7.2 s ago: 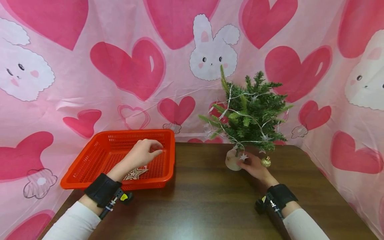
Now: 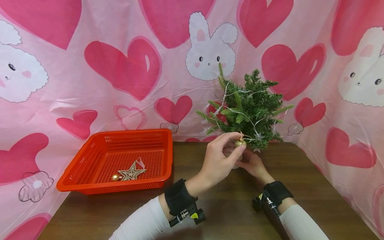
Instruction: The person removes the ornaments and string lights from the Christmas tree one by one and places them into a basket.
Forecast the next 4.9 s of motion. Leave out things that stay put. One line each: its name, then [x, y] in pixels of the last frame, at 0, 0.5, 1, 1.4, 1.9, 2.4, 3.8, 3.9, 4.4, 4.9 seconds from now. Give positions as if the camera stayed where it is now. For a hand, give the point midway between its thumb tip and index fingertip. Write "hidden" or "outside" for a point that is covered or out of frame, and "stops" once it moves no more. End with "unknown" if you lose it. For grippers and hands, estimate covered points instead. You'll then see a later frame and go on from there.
small gold bell ornament: [240, 143] [226, 140] [215, 137] [207, 137] [191, 138] [174, 141] [154, 150] [154, 151] [153, 154] [153, 156]
left hand: [245, 143] [230, 139] [219, 137] [211, 137] [194, 138] [176, 141] [155, 150] [154, 151] [153, 154] [153, 156]

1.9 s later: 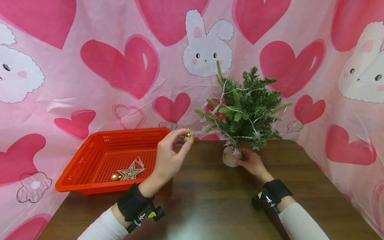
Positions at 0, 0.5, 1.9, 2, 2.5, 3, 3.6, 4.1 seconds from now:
small gold bell ornament: [188, 137] [172, 140] [152, 150] [152, 150] [151, 153] [151, 156] [153, 159] [155, 164]
left hand: [192, 137] [174, 140] [153, 150] [153, 150] [152, 153] [152, 156] [154, 160] [156, 167]

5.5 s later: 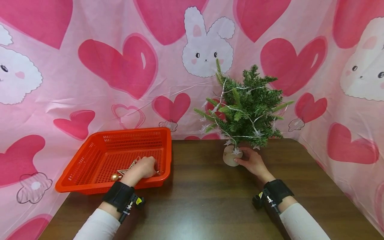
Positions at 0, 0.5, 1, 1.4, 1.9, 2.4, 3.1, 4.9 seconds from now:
left hand: [157, 176] [156, 177] [155, 177] [154, 176] [156, 175] [159, 158] [191, 146] [242, 151]

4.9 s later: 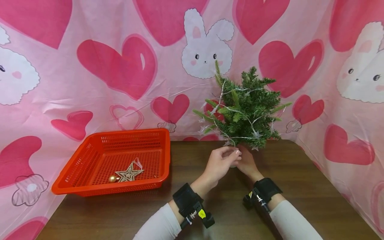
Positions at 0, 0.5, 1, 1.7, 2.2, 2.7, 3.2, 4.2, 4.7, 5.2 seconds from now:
left hand: [241, 152] [243, 154] [241, 153] [232, 152] [214, 147] [201, 143] [204, 138] [202, 130] [196, 126] [189, 120]

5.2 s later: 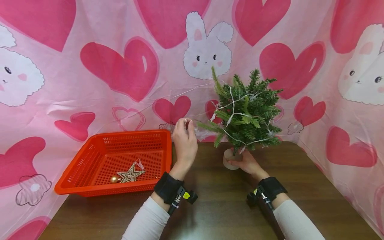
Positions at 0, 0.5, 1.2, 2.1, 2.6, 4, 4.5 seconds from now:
white star string lights: [239, 115] [240, 117] [242, 119] [241, 120] [242, 122] [244, 123] [248, 123]
left hand: [192, 121] [189, 124] [195, 125] [200, 140] [207, 149] [207, 140] [205, 138]

